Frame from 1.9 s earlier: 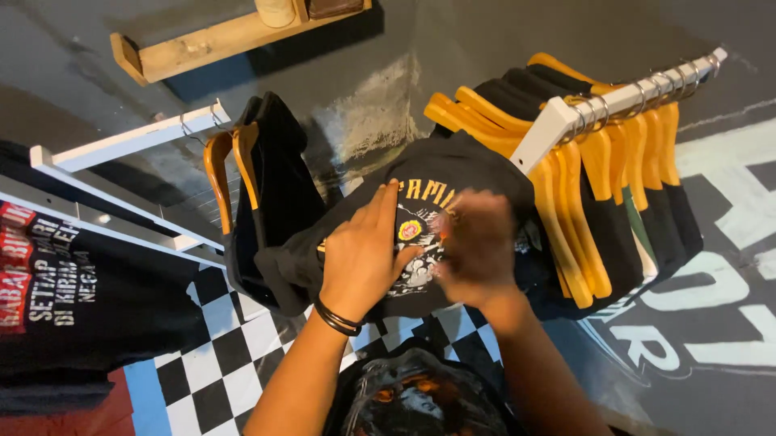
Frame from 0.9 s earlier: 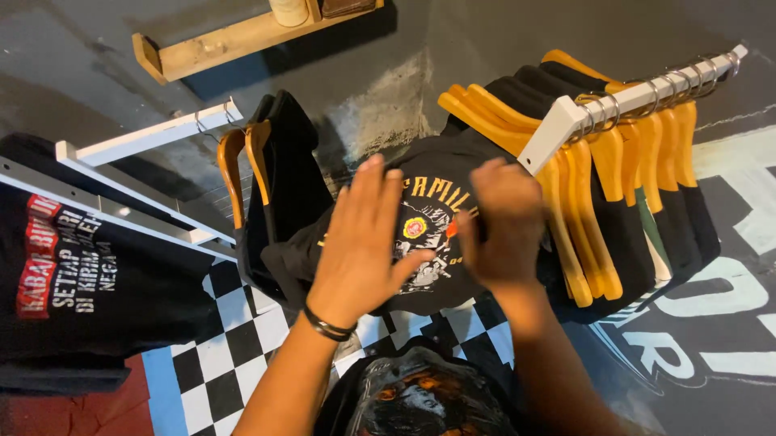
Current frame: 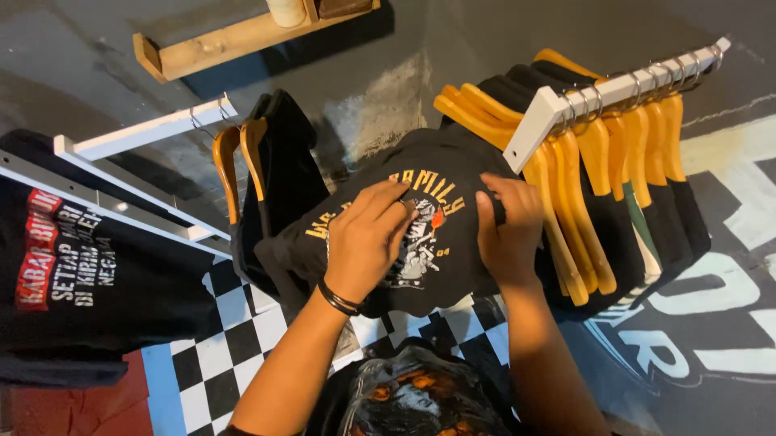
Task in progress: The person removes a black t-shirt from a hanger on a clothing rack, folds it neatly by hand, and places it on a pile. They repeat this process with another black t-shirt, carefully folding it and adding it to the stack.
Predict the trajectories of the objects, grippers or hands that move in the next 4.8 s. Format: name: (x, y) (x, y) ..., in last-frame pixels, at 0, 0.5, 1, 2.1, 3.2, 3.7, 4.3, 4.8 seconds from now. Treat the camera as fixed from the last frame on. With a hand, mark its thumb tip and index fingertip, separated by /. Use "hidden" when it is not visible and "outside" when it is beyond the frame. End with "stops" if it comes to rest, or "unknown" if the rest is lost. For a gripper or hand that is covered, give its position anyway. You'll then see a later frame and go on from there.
black printed t-shirt: (424, 233) (411, 233) (423, 229) (418, 230) (417, 221) (414, 227) (424, 206) (394, 227)
left hand: (416, 210)/(413, 211) (378, 223)/(371, 205) (373, 195)/(371, 198) (368, 214)/(368, 198) (353, 168)/(356, 144) (378, 208)/(387, 180) (370, 209)/(385, 184) (348, 228)/(359, 217)
right hand: (480, 194)/(482, 176) (465, 207)/(475, 208) (526, 175)/(521, 185) (469, 206)/(484, 172) (468, 144)/(465, 141) (443, 219)/(446, 173) (391, 260)/(394, 229) (395, 259)/(402, 223)

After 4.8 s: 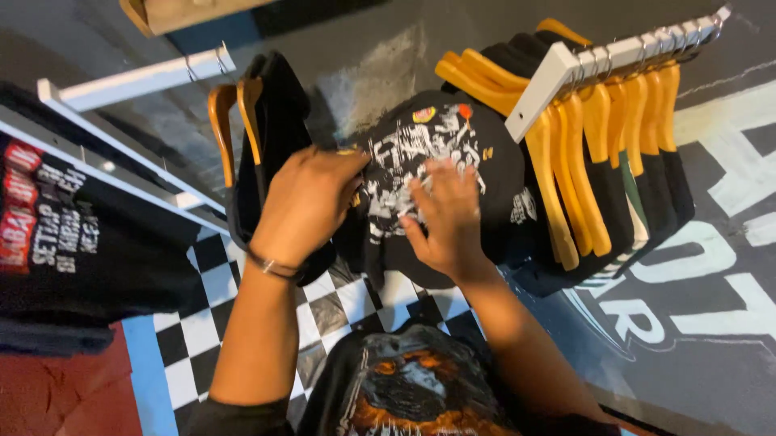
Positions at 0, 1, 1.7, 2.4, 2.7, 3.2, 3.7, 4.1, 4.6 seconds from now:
black printed t-shirt: (403, 182) (414, 178) (413, 185) (416, 175) (415, 179) (414, 179) (413, 177) (418, 176) (421, 180)
left hand: (358, 179)/(369, 169) (322, 169)/(343, 148) (320, 176)/(341, 163) (318, 173)/(341, 159) (315, 174)/(341, 160) (312, 177)/(318, 140) (316, 171)/(335, 150) (315, 169)/(334, 150) (347, 197)/(338, 180)
right hand: (400, 217)/(410, 178) (351, 312)/(342, 283) (447, 215)/(435, 188) (468, 189)/(498, 128) (469, 126)/(459, 95) (457, 102)/(469, 83) (446, 205)/(457, 175) (416, 265)/(412, 250) (410, 267)/(411, 253)

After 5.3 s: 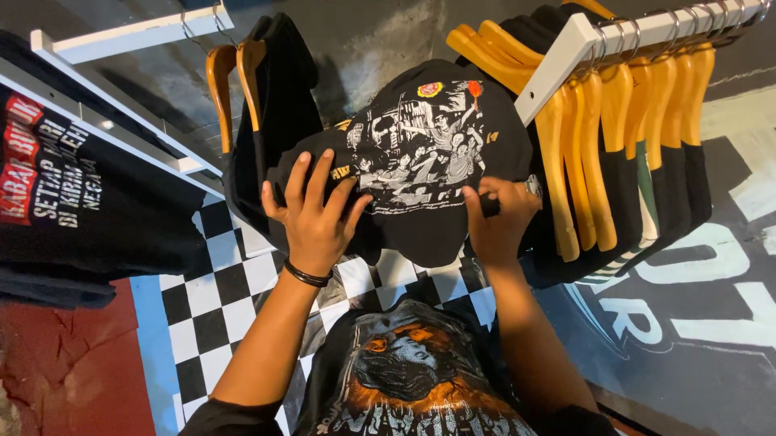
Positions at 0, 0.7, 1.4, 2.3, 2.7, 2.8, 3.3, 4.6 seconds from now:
black printed t-shirt: (418, 163) (422, 179) (426, 172) (413, 169) (415, 163) (415, 161) (402, 160) (420, 158)
left hand: (366, 190)/(350, 183) (392, 226)/(383, 208) (373, 210)/(372, 208) (324, 135)/(330, 119) (314, 116)/(330, 101) (312, 110)/(334, 100) (317, 128)/(329, 134) (380, 190)/(375, 115)
right hand: (466, 186)/(480, 187) (509, 189)/(505, 193) (522, 175)/(521, 180) (503, 79)/(504, 81) (517, 69)/(516, 71) (509, 66)/(510, 62) (432, 143)/(454, 84) (457, 160)/(497, 108)

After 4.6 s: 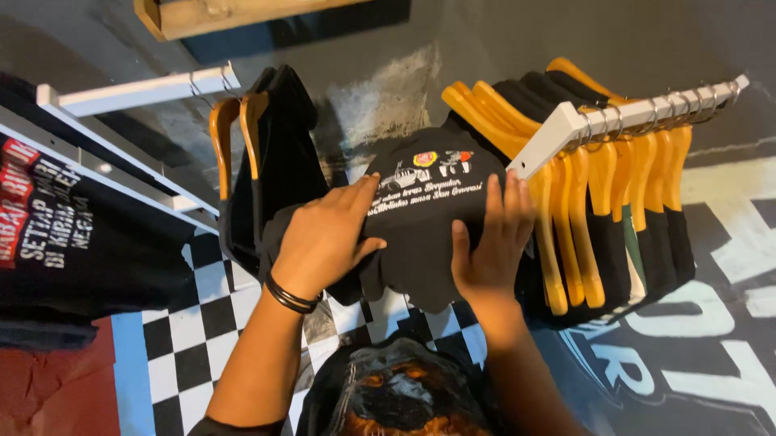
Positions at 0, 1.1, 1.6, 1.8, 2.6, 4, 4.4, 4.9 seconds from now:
black printed t-shirt: (418, 220) (429, 222) (426, 218) (427, 218) (432, 224) (436, 219) (432, 217) (444, 218)
left hand: (378, 248)/(375, 178) (422, 241)/(403, 181) (398, 211)/(360, 178) (420, 243)/(402, 171) (434, 257)/(411, 184) (436, 239)/(415, 177) (428, 229)/(405, 169) (446, 241)/(419, 173)
right hand: (454, 224)/(491, 178) (443, 228)/(494, 191) (446, 219)/(475, 174) (445, 220)/(475, 177) (448, 223)/(475, 177) (442, 229)/(475, 181) (443, 228)/(477, 179) (442, 223)/(473, 175)

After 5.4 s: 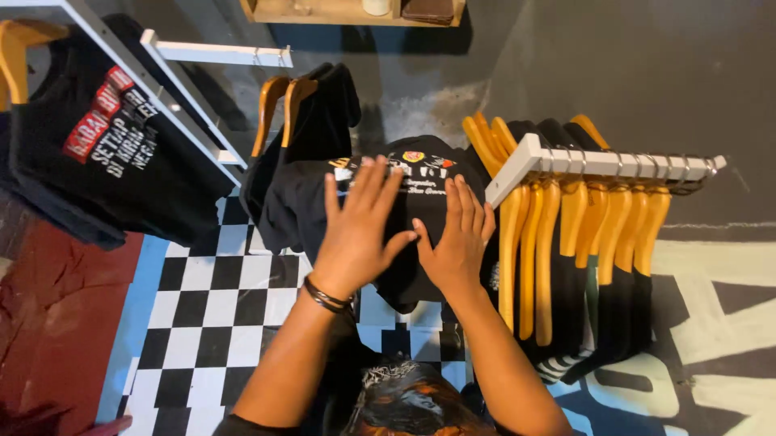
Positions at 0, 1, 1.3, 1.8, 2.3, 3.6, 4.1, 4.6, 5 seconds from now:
black printed t-shirt: (415, 212) (399, 214) (408, 212) (395, 220) (392, 210) (406, 207) (405, 203) (400, 209) (393, 200)
left hand: (413, 237)/(398, 170) (382, 208)/(361, 158) (398, 222)/(395, 175) (371, 210)/(345, 175) (386, 215)/(363, 173) (400, 211)/(390, 161) (402, 210)/(393, 158) (378, 191)/(372, 174) (367, 166)/(368, 132)
right hand: (414, 219)/(448, 182) (416, 219)/(450, 182) (413, 218)/(449, 181) (417, 224)/(449, 185) (423, 201)/(442, 164) (429, 197)/(451, 165) (419, 199)/(437, 165) (429, 182)/(446, 156) (435, 162)/(442, 164)

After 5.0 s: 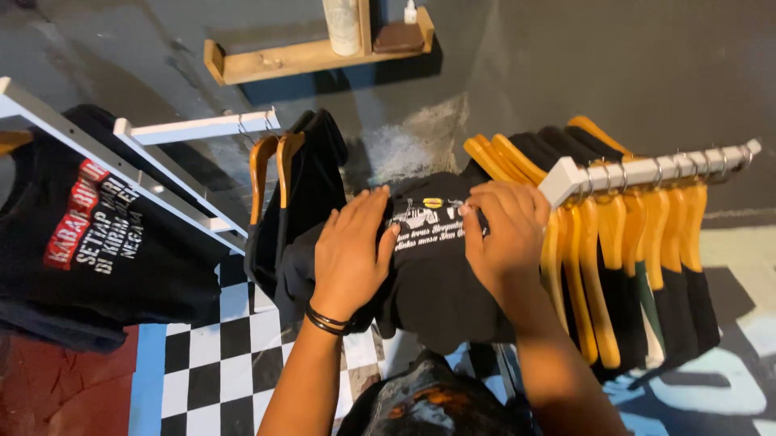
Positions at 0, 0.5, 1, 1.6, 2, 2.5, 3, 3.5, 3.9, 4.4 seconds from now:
black printed t-shirt: (427, 254) (427, 268) (432, 269) (428, 270) (424, 271) (417, 278) (393, 345) outside outside outside
left hand: (392, 226)/(386, 189) (391, 265)/(397, 264) (407, 238)/(408, 212) (405, 241)/(405, 228) (405, 241)/(407, 226) (398, 255)/(414, 247) (370, 333)/(379, 327) outside (227, 422)/(234, 412) (268, 435)/(276, 433)
right hand: (460, 205)/(468, 205) (473, 229)/(485, 210) (476, 211)/(491, 190) (484, 193)/(478, 195) (508, 211)/(499, 213) (405, 342)/(404, 345) (458, 370)/(444, 370) outside outside outside

